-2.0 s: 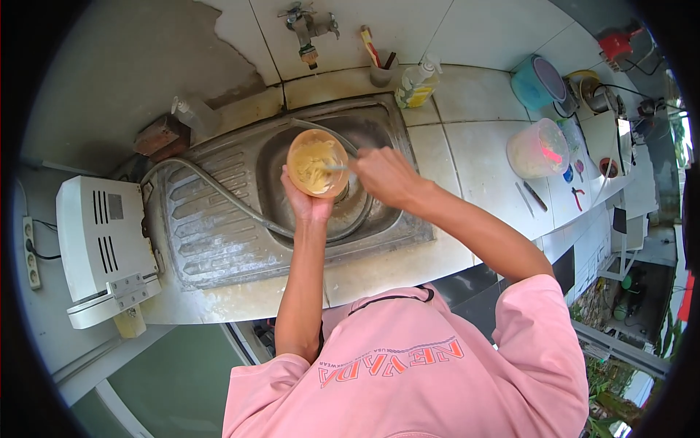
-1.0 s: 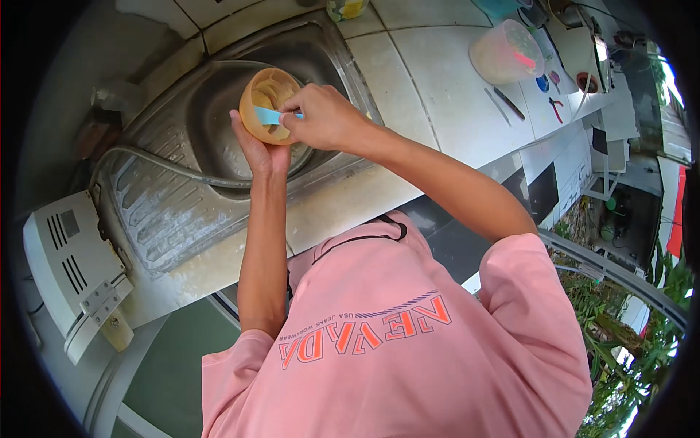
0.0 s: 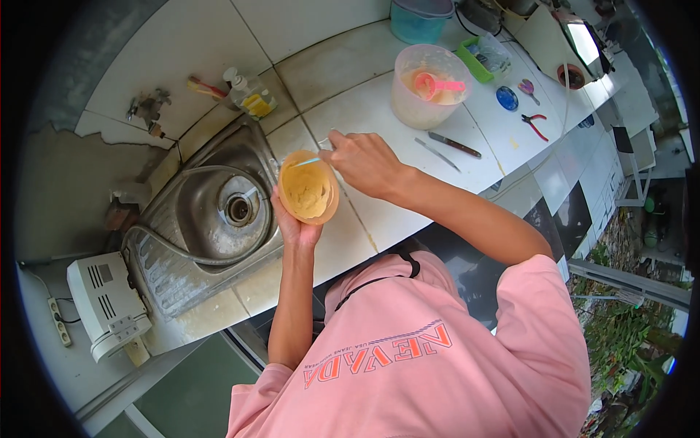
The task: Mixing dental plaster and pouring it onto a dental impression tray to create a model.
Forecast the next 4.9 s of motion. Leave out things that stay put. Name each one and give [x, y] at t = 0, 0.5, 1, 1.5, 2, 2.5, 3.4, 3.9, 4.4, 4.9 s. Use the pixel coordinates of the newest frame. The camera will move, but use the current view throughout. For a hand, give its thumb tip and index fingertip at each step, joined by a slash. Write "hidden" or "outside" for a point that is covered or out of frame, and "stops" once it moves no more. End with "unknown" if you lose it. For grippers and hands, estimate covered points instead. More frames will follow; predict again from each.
orange mixing bowl: [308, 187] [357, 164] [365, 151] [362, 176] [372, 166] [385, 145] [395, 136] [390, 143] [386, 139] [382, 149]
light blue spatula: [308, 161] [374, 171] [391, 163] [398, 205] [409, 195] [424, 173] [435, 166] [396, 138] [398, 129] [402, 131]
pink measuring scoop: [435, 84] [435, 84] [435, 84] [420, 89] [432, 113] [445, 85] [441, 80] [431, 75] stops
left hand: [276, 183]/[295, 169] [323, 161]/[343, 148] [329, 147]/[351, 134] [335, 166]/[358, 156] [350, 155]/[369, 147] [359, 139]/[379, 129] [372, 128]/[392, 117] [361, 142]/[377, 129] [355, 135]/[371, 123] [344, 136]/[369, 129]
right hand: [339, 167]/[336, 163] [399, 175]/[395, 167] [414, 151]/[427, 152] [439, 87]/[443, 88] [449, 99]/[451, 99] [463, 78]/[462, 79] [462, 80]/[461, 62] [433, 146]/[425, 137] [427, 141]/[418, 135] [422, 127]/[424, 129]

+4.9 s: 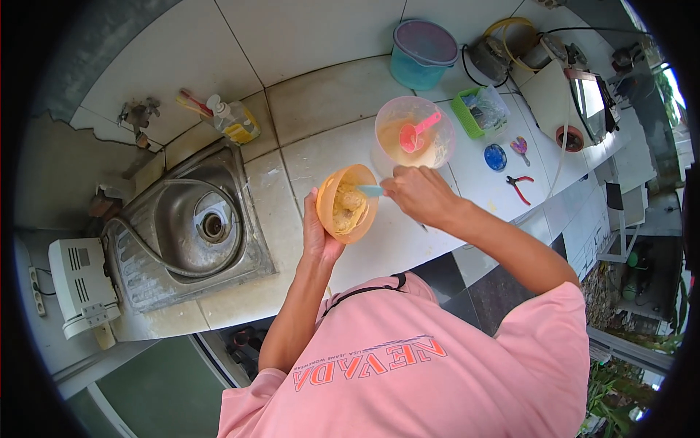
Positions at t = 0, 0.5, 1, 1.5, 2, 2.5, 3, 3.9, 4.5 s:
orange mixing bowl: [348, 204] [323, 214] [281, 227] [272, 240] [260, 216] [248, 232] [254, 242] [237, 242] [235, 245]
light blue spatula: [370, 191] [336, 207] [287, 236] [279, 209] [247, 221] [240, 217] [251, 243] [226, 237] [237, 265]
left hand: [312, 186]/[339, 180] [287, 205]/[313, 193] [247, 212]/[276, 201] [242, 221]/[274, 220] [230, 216]/[249, 198] [222, 222]/[235, 210] [229, 239]/[241, 225] [217, 243]/[224, 225] [219, 254]/[223, 239]
right hand: [391, 189]/[393, 190] [357, 223]/[357, 219] [313, 244]/[315, 240] [301, 205]/[304, 202] [284, 239]/[268, 220] [272, 235]/[259, 224] [261, 247]/[257, 238] [253, 251]/[242, 243] [241, 259]/[234, 256]

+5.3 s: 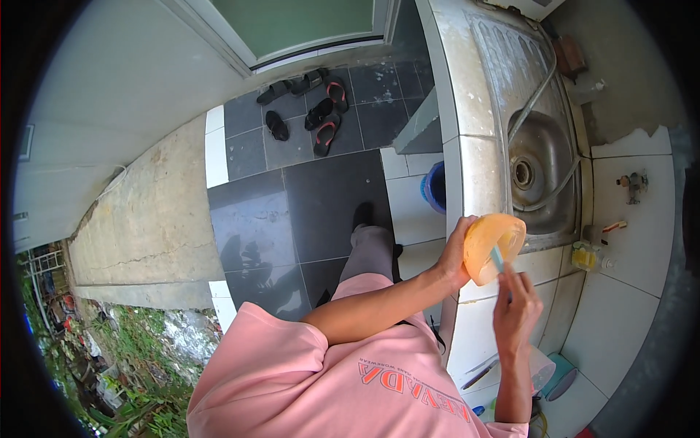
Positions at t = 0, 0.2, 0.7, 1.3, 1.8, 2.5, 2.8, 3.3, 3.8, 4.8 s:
orange mixing bowl: [492, 246] [472, 240] [381, 208] [338, 222] [332, 213] [331, 254] [283, 230] [285, 214] [270, 216] [295, 229]
light blue spatula: [498, 258] [491, 248] [379, 252] [361, 202] [342, 236] [316, 221] [323, 255] [296, 253] [275, 228] [287, 205]
left hand: [471, 214]/[490, 220] [447, 207]/[465, 209] [348, 186]/[369, 184] [307, 192]/[336, 194] [302, 196]/[315, 188] [300, 226]/[337, 236] [260, 221]/[280, 207] [259, 209]/[276, 200] [243, 207]/[256, 192] [263, 208]/[286, 202]
right hand: [504, 283]/[504, 269] [498, 268]/[498, 259] [401, 258]/[396, 241] [379, 217]/[369, 201] [352, 242]/[350, 228] [330, 220]/[317, 213] [327, 260]/[332, 251] [297, 246]/[295, 232] [276, 241]/[281, 225] [334, 223]/[310, 208]

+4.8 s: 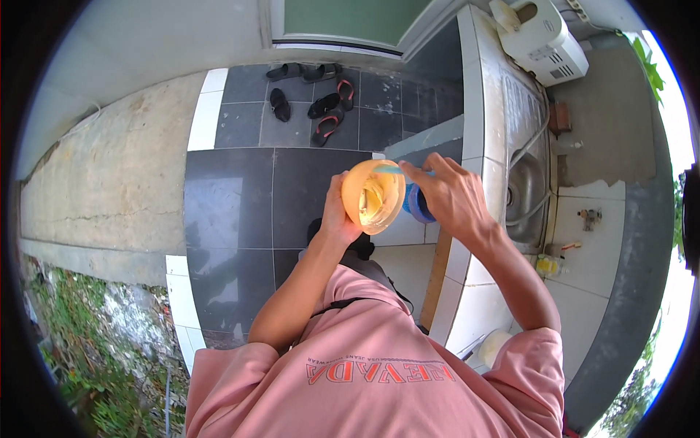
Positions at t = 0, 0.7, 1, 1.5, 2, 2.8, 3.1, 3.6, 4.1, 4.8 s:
orange mixing bowl: [373, 196] [378, 184] [389, 212] [395, 183] [394, 188] [383, 191] [392, 182] [422, 168] [488, 162] [529, 185]
light blue spatula: [389, 170] [393, 205] [402, 178] [416, 172] [417, 179] [387, 205] [398, 203] [434, 182] [492, 173] [537, 194]
left hand: [342, 169]/[368, 169] [344, 160]/[371, 162] [380, 170]/[396, 189] [364, 159]/[397, 163] [371, 157]/[400, 163] [361, 170]/[386, 168] [371, 161]/[397, 160] [407, 145]/[428, 150] [483, 138]/[493, 147] [530, 165]/[535, 177]
right hand: [435, 193]/[415, 177] [425, 222]/[413, 200] [431, 186]/[429, 181] [442, 213]/[432, 190] [433, 221]/[425, 195] [408, 232]/[409, 226] [419, 226]/[417, 217] [449, 213]/[448, 195] [495, 189]/[487, 185] [531, 217]/[540, 204]

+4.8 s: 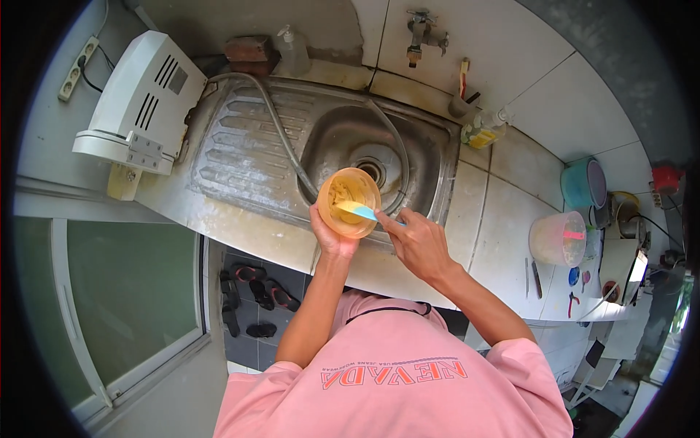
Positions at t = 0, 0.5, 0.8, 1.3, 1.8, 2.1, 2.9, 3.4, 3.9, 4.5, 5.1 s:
orange mixing bowl: [349, 203] [350, 161] [352, 156] [349, 156] [280, 178] [294, 175] [323, 178] [337, 177] [353, 173] [356, 175] [355, 167]
light blue spatula: [364, 211] [395, 199] [418, 216] [394, 177] [383, 166] [338, 184] [347, 163] [347, 196] [362, 205] [372, 201] [384, 173]
left hand: [318, 200]/[337, 182] [324, 157]/[345, 143] [328, 148]/[348, 137] [324, 148]/[345, 138] [257, 175]/[275, 162] [265, 171]/[282, 158] [295, 165]/[320, 153] [307, 165]/[329, 154] [327, 162]/[346, 154] [331, 165]/[347, 156] [329, 155]/[343, 149]
right hand: [398, 233]/[381, 211] [412, 220]/[404, 199] [421, 223]/[415, 214] [417, 208]/[412, 189] [387, 180]/[387, 178] [367, 177]/[360, 170] [373, 178]/[362, 161] [366, 201]/[364, 201] [383, 201]/[381, 208] [397, 183]/[397, 188] [388, 184]/[391, 194]

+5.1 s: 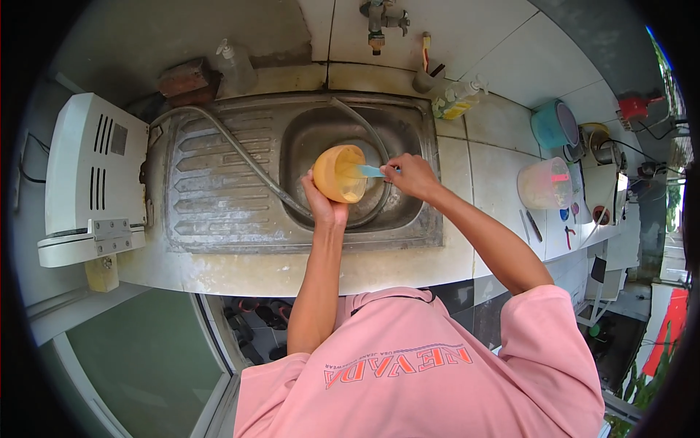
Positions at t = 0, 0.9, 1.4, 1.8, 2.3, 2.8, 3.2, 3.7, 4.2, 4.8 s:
orange mixing bowl: [339, 174] [336, 174] [362, 195] [358, 165] [393, 165] [387, 158] [392, 159] [373, 157] [360, 157] [341, 157]
light blue spatula: [370, 171] [355, 180] [375, 175] [397, 169] [441, 156] [412, 184] [417, 173] [444, 198] [440, 209] [418, 193]
left hand: [309, 169]/[321, 159] [306, 170]/[323, 156] [336, 159]/[363, 161] [314, 144]/[350, 133] [362, 145]/[393, 136] [353, 147]/[378, 128] [362, 146]/[383, 130] [347, 153]/[366, 137] [336, 152]/[356, 136] [319, 154]/[341, 135]
right hand: [378, 181]/[382, 190] [383, 193]/[379, 184] [388, 155]/[392, 149] [444, 183]/[433, 168] [463, 182]/[449, 157] [441, 208]/[432, 186] [446, 204]/[440, 175] [460, 226]/[458, 201] [448, 225]/[440, 215] [431, 209]/[428, 193]

